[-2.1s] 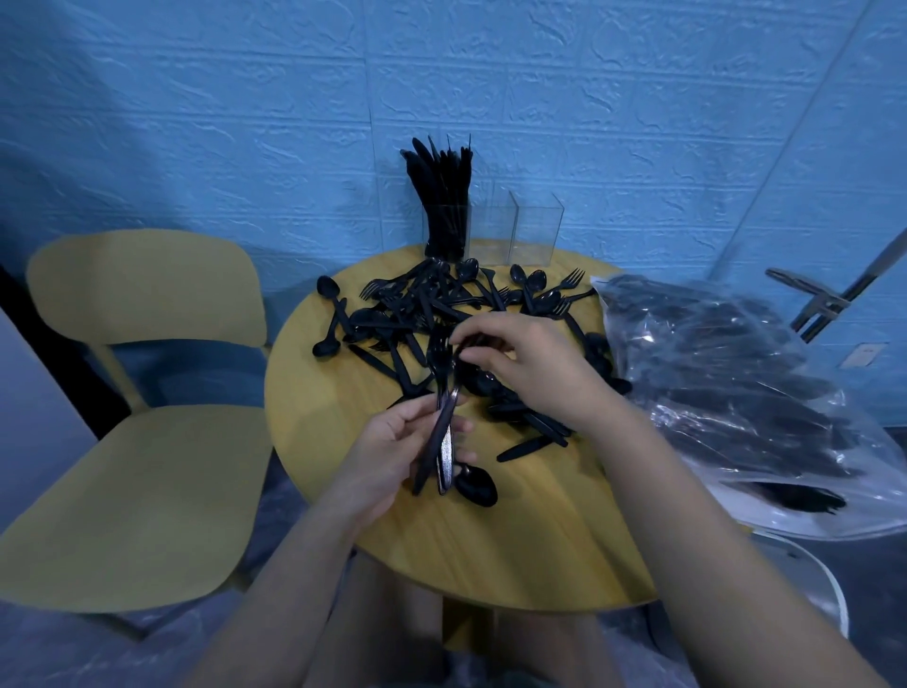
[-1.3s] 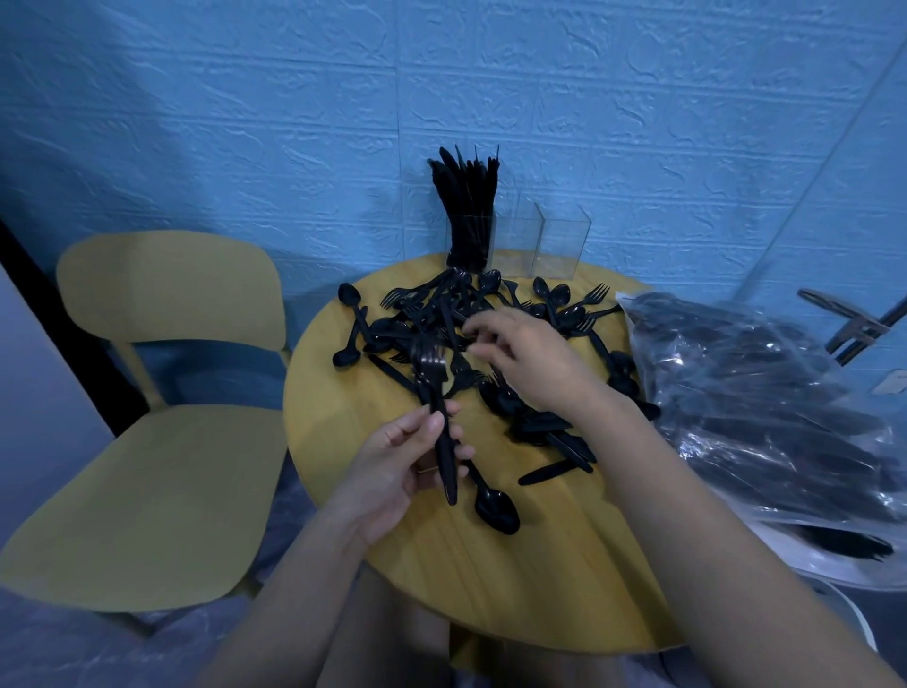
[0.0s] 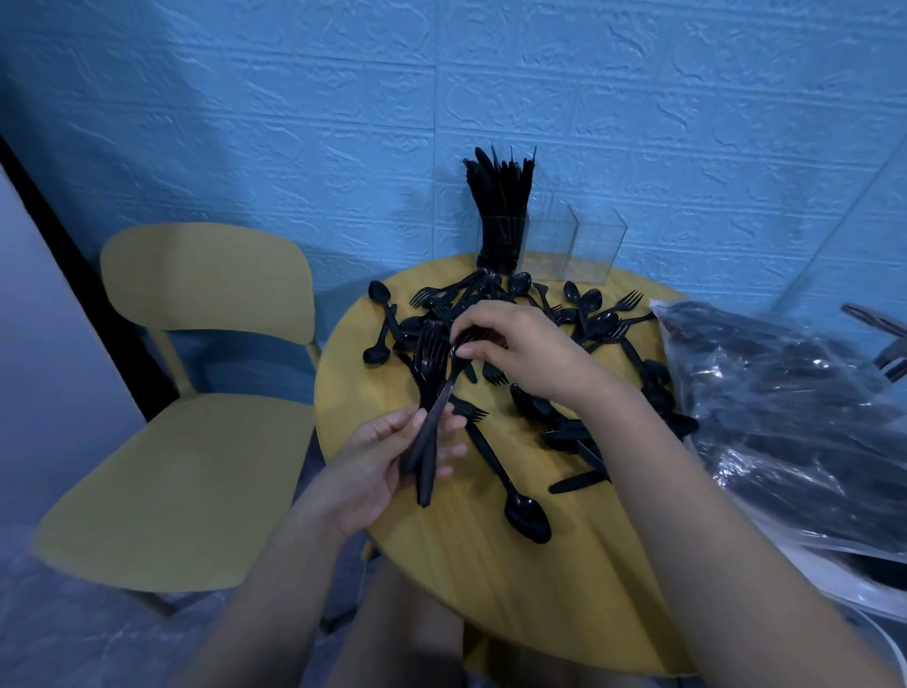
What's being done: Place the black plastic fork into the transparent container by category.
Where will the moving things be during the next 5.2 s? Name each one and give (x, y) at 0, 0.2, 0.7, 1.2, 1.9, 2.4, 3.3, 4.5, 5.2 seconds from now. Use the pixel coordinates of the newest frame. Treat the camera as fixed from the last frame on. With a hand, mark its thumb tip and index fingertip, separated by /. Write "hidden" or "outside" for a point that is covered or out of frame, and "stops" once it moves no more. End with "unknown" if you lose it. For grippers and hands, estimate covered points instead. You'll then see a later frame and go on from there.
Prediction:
bunch of black plastic forks: (429, 411) (431, 414) (420, 410) (413, 402) (497, 381) (516, 396) (494, 381) (474, 370) (472, 374)
left hand: (425, 417)/(456, 408) (430, 418)/(458, 411) (426, 415)/(447, 403) (417, 407)/(438, 391) (505, 382)/(519, 373) (521, 406)/(536, 394) (500, 395)/(511, 379) (481, 383)/(492, 366) (478, 383)/(488, 366)
right hand: (458, 348)/(446, 339) (450, 358)/(438, 352) (496, 389)/(466, 381) (505, 372)/(497, 367) (554, 318)/(571, 329) (579, 382)/(612, 371) (592, 448)/(594, 412) (597, 418)/(579, 379) (608, 403)/(600, 396)

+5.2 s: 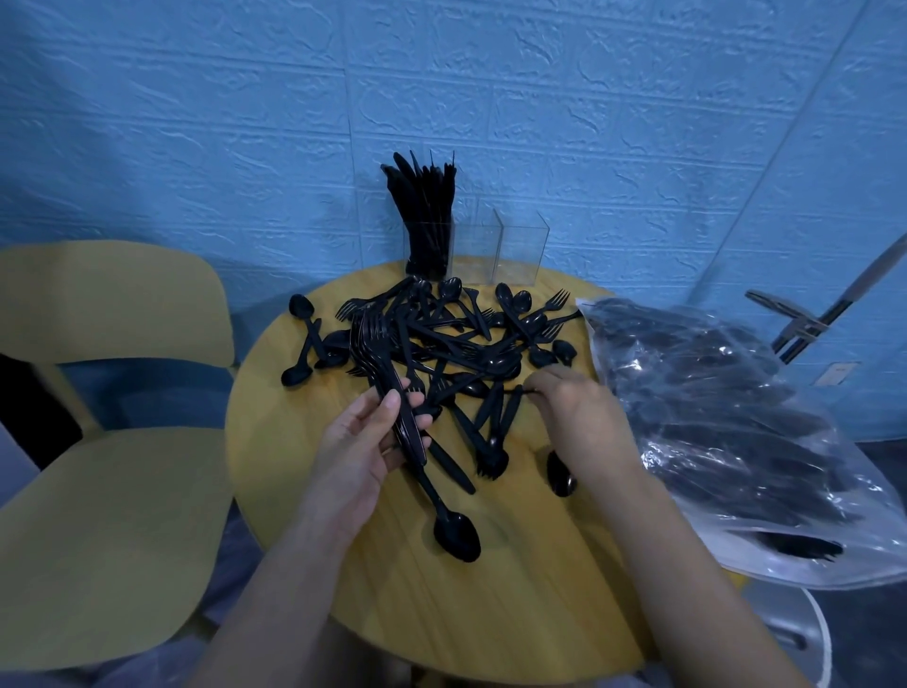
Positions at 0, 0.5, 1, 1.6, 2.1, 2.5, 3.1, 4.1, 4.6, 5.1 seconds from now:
bunch of black plastic forks: (393, 390) (372, 373) (383, 381) (390, 386) (389, 386) (388, 387) (424, 388) (518, 212) (470, 221) (466, 229)
black plastic fork: hidden (503, 430) (506, 439) (512, 440) (513, 441) (516, 410) (437, 395) hidden hidden hidden
left hand: (398, 399)/(410, 380) (378, 379)/(390, 364) (391, 391)/(403, 375) (399, 396)/(412, 378) (396, 395)/(409, 376) (393, 394)/(405, 378) (428, 394)/(443, 382) (471, 232)/(481, 233) (449, 262)/(466, 225) (472, 283)/(484, 278)
right hand: (537, 405)/(529, 399) (542, 416)/(521, 416) (499, 441)/(479, 426) (525, 387)/(522, 380) (497, 453)/(482, 432) (499, 422)/(507, 414) (417, 351)/(418, 362) (522, 189)/(519, 190) (465, 201)/(466, 199) (506, 240)/(504, 233)

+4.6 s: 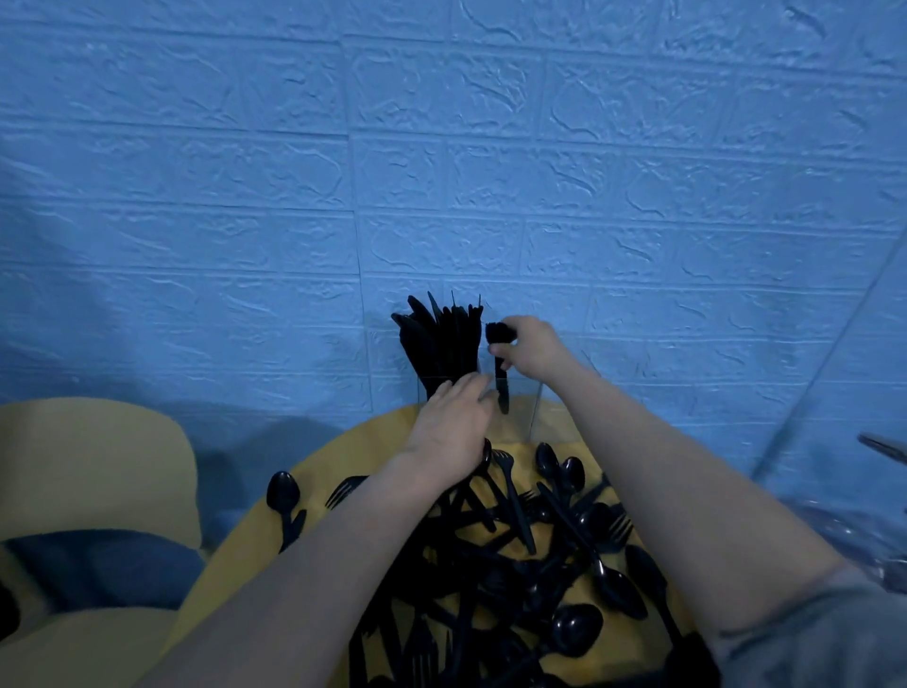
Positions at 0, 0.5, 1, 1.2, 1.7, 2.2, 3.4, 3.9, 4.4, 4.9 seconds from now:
bunch of black plastic forks: hidden hidden hidden hidden outside hidden (394, 564) (423, 588) (380, 570) (421, 589)
black plastic fork: hidden hidden hidden hidden hidden hidden (479, 529) (425, 588) hidden hidden
black plastic fork: hidden hidden hidden hidden outside outside outside outside outside (474, 682)
left hand: (475, 425)/(496, 375) (506, 473)/(522, 457) (426, 623)/(450, 610) (414, 679)/(433, 633) (414, 650)/(419, 606) (447, 612)/(459, 589) (393, 542)/(418, 532) (421, 557)/(443, 540) (374, 538)/(396, 521) (425, 555)/(446, 542)
right hand: (493, 344)/(495, 339) (549, 403)/(545, 390) (549, 583)/(532, 571) (476, 659)/(461, 622) (497, 663)/(473, 623) (478, 597)/(461, 565) (471, 526)/(473, 529) (425, 582)/(425, 586) outside/(451, 682) (483, 503)/(490, 522)

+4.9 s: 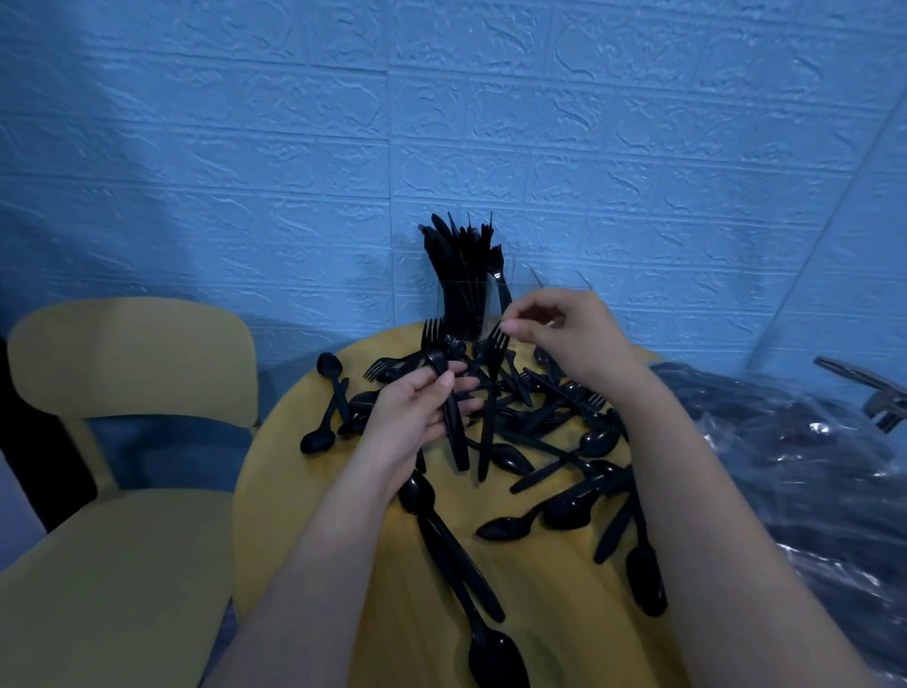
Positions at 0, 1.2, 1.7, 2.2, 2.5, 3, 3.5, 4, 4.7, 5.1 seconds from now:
bunch of black plastic forks: (448, 397) (513, 381) (501, 382) (496, 381) (514, 376) (503, 384) (496, 382) (489, 384) (481, 368) (464, 361)
black plastic fork: (576, 381) (576, 381) (569, 382) (600, 310) (516, 358) hidden hidden hidden hidden hidden
black plastic fork: hidden hidden (569, 412) (569, 412) (569, 412) (569, 412) (574, 398) (532, 346) hidden hidden
left hand: (451, 374)/(466, 366) (516, 359)/(532, 355) (502, 358)/(516, 355) (500, 355)/(513, 355) (515, 352)/(530, 353) (509, 362)/(524, 359) (501, 358)/(516, 353) (491, 348)/(504, 347) (483, 348)/(493, 346) (463, 339)/(475, 337)
right hand: (496, 324)/(501, 326) (615, 389)/(615, 394) (598, 360)/(612, 352) (631, 271)/(630, 260) (524, 315)/(527, 308) (590, 357)/(604, 359) (603, 365)/(603, 359) (534, 288)/(537, 281) (530, 349)/(533, 350) (533, 353)/(533, 361)

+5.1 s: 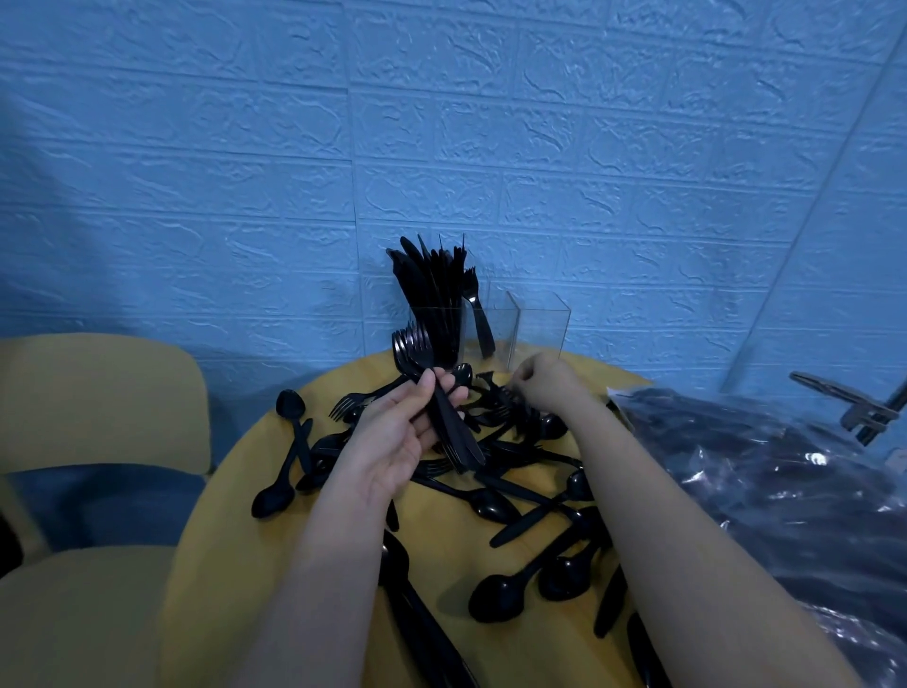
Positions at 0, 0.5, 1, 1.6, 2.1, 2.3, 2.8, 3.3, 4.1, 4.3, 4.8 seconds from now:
bunch of black plastic forks: (439, 400) (440, 404) (470, 416) (498, 385) (506, 271) (492, 311) (482, 319) stops
bunch of black plastic forks: hidden hidden hidden hidden hidden hidden hidden hidden (424, 406) (415, 403) (396, 393)
black plastic fork: (503, 423) (503, 368) (471, 413) hidden hidden hidden hidden hidden hidden hidden hidden
left hand: (437, 375)/(450, 373) (442, 379)/(454, 375) (474, 388)/(494, 386) (502, 368)/(518, 368) (457, 338)/(468, 294) (455, 339)/(470, 292) (451, 357)/(459, 317) (439, 397)/(444, 367) (441, 388)/(476, 389) (433, 387)/(461, 373) (410, 377)/(439, 367)
right hand: (513, 383)/(513, 390) (526, 290)/(524, 290) (463, 335)/(463, 331) (481, 335)/(485, 347) (507, 234)/(511, 232) (477, 286)/(483, 284) (502, 345)/(492, 344) (496, 363)/(491, 365) (484, 367)/(476, 338) (489, 413)/(497, 400) (515, 360)/(512, 359)

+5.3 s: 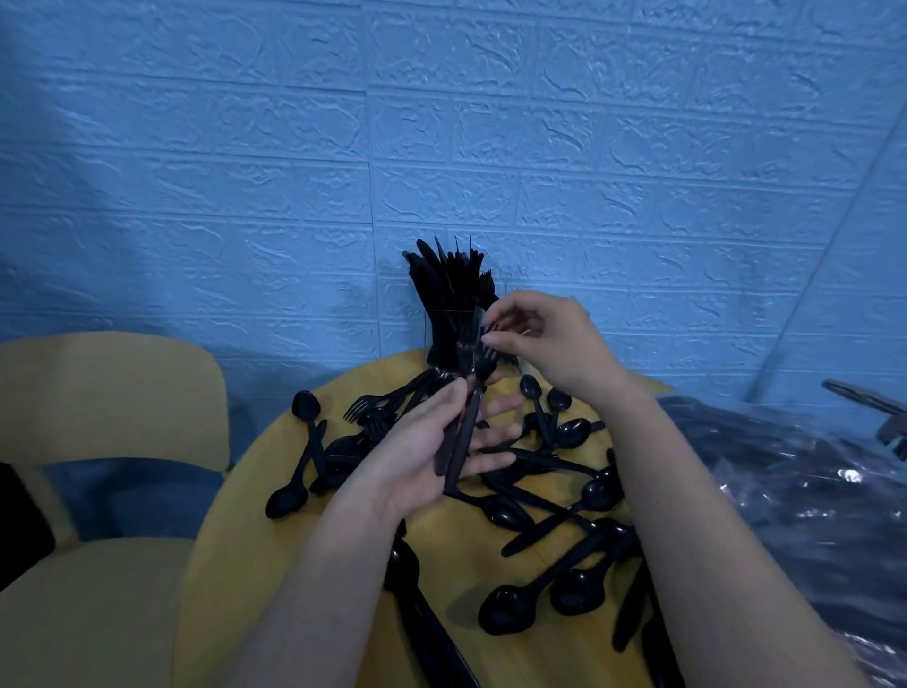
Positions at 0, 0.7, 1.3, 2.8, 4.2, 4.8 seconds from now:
bunch of black plastic forks: (459, 397) (436, 399) (431, 398) (426, 400) (450, 376) (451, 393)
black plastic fork: hidden hidden hidden hidden (481, 400) (458, 389)
left hand: (471, 376)/(506, 373) (452, 381)/(474, 378) (445, 381)/(469, 378) (441, 379)/(464, 376) (457, 382)/(483, 386) (467, 376)/(494, 386)
right hand: (481, 339)/(482, 327) (532, 459)/(520, 455) (530, 401)/(520, 405) (523, 475)/(528, 464) (499, 327)/(484, 339) (466, 338)/(478, 327)

